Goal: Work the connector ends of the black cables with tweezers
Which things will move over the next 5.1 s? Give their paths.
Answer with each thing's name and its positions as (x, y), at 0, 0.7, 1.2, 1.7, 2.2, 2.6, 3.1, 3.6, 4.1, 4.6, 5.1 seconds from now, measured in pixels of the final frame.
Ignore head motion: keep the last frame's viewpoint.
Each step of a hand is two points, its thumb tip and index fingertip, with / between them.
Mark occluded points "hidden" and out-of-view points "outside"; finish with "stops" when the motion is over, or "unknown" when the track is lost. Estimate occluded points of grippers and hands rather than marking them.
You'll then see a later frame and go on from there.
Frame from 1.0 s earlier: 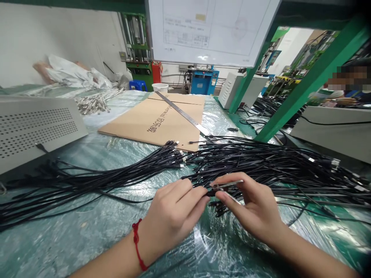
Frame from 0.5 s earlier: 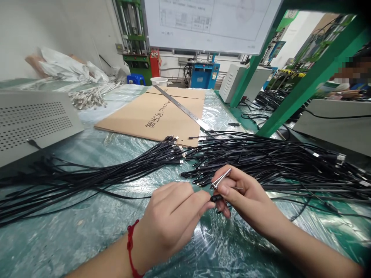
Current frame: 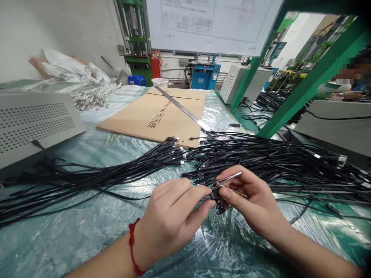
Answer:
small metal tweezers: (227, 181) (249, 168) outside outside (233, 195) (222, 204) (219, 206) (225, 180) (227, 187) (222, 209) (226, 195)
black cable with connectors: (118, 196) (129, 189) (232, 144) hidden hidden hidden hidden hidden hidden hidden hidden
black cable with connectors: hidden hidden hidden (104, 191) (126, 182) (129, 184) (131, 182) (130, 181) (128, 185) stops
left hand: (207, 200)/(211, 194) (189, 177)/(192, 169) (170, 161)/(173, 161) (197, 184)/(204, 180) (201, 194)/(207, 194) (201, 195)/(203, 200) (201, 196)/(197, 209) (201, 198)/(211, 187) (200, 196)/(208, 189) stops
right hand: (218, 189)/(219, 182) (237, 170)/(245, 162) (351, 117)/(361, 134) (320, 114)/(333, 126) (225, 199)/(222, 189) (218, 202)/(210, 194) (219, 203)/(207, 196) (217, 188)/(215, 179) (220, 192)/(218, 181) (217, 203)/(209, 194) (216, 196)/(212, 188)

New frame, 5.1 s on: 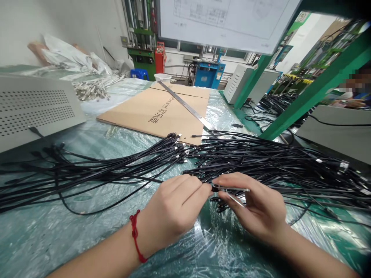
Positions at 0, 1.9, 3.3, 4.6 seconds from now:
small metal tweezers: (231, 193) outside (230, 198) (231, 179)
black cable with connectors: (130, 178) (246, 144) hidden hidden
black cable with connectors: (83, 214) (47, 248) (98, 220) (98, 220)
left hand: (205, 193)/(213, 190) (176, 163)/(175, 166) (209, 191)/(209, 192) (210, 194)/(209, 195)
right hand: (220, 193)/(217, 185) (355, 120)/(358, 127) (221, 196)/(218, 186) (220, 184)/(220, 175)

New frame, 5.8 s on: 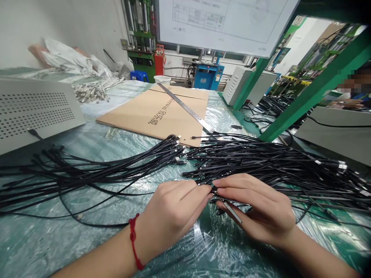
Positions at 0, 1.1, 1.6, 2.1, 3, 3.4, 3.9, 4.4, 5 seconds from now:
small metal tweezers: (230, 209) (236, 191) outside outside (234, 213) (230, 211) (234, 203) (226, 173) (231, 210)
black cable with connectors: (117, 194) (117, 195) (231, 146) hidden hidden hidden hidden hidden hidden
black cable with connectors: (96, 225) (96, 230) (90, 236) (87, 236) (101, 225) (100, 225) (101, 225) (97, 227) (95, 227)
left hand: (208, 198)/(214, 191) (202, 182)/(209, 181) (194, 172)/(202, 166) (202, 180)/(208, 172) (207, 197)/(215, 195) (206, 198)/(214, 197) (206, 198)/(214, 197) (208, 200)/(218, 193) (205, 197)/(214, 193)
right hand: (224, 201)/(218, 195) (222, 188)/(224, 180) (365, 128)/(361, 124) (339, 125)/(331, 118) (225, 204)/(223, 195) (222, 204)/(220, 196) (222, 198)/(222, 192) (219, 178)/(219, 176) (220, 202)/(219, 193)

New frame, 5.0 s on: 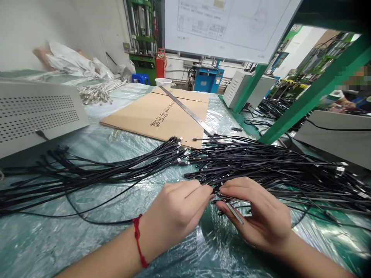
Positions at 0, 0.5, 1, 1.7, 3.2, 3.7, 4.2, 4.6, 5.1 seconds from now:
small metal tweezers: (232, 208) (230, 207) (228, 203) (233, 178) (232, 205) (237, 189) (234, 179) (231, 174) (243, 209)
black cable with connectors: (103, 223) (104, 224) (104, 223) (97, 227) (106, 222) (107, 223) (103, 226) (103, 228) (109, 223)
left hand: (207, 196)/(216, 192) (207, 197)/(214, 194) (206, 194)/(212, 196) (210, 191)/(216, 184) (209, 196)/(214, 192) (210, 198)/(215, 194) (210, 195)/(216, 188) (207, 195)/(216, 189) (210, 197)/(215, 191)
right hand: (221, 201)/(221, 192) (220, 202)/(218, 194) (220, 200)/(217, 194) (224, 180)/(223, 174) (221, 200)/(221, 192) (223, 191)/(225, 183) (223, 183)/(224, 176) (222, 181)/(220, 176) (227, 200)/(231, 192)

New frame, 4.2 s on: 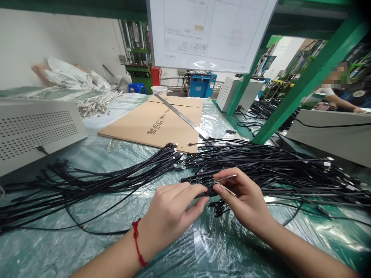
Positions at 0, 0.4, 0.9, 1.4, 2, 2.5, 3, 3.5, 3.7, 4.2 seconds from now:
small metal tweezers: (224, 181) (221, 176) (231, 208) (223, 211) (225, 197) (225, 186) (246, 156) outside (349, 175) (336, 171)
black cable with connectors: (103, 233) (103, 235) (109, 230) (109, 228) (110, 227) (108, 228) (136, 200) (228, 155) (240, 155) hidden
left hand: (203, 198)/(207, 191) (200, 198)/(207, 192) (202, 200)/(207, 193) (199, 198)/(206, 196) (201, 201)/(207, 197) (202, 203)/(207, 195) (184, 179)/(185, 177) (175, 166)/(175, 156) (176, 168)/(176, 162) (176, 172)/(176, 172)
right hand: (214, 185)/(215, 179) (213, 184)/(212, 179) (218, 201)/(219, 193) (215, 205)/(212, 198) (215, 198)/(216, 191) (214, 192)/(216, 183) (240, 155)/(238, 153) outside/(369, 137) (338, 165)/(332, 163) (324, 166)/(320, 162)

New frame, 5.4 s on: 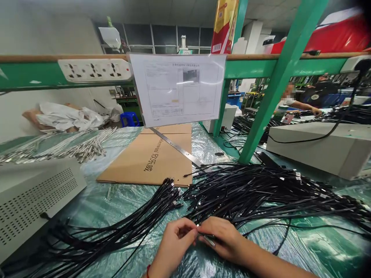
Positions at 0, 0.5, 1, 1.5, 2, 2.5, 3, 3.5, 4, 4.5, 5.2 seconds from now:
small metal tweezers: (208, 240) (212, 235) (217, 230) (217, 219) (211, 209) (210, 217) (208, 230) (210, 233) (213, 231) (209, 224) (210, 226)
black cable with connectors: (132, 256) (132, 256) (132, 256) (132, 256) (114, 247) (124, 245) (135, 243) (130, 248) (118, 251) (118, 257) (113, 263)

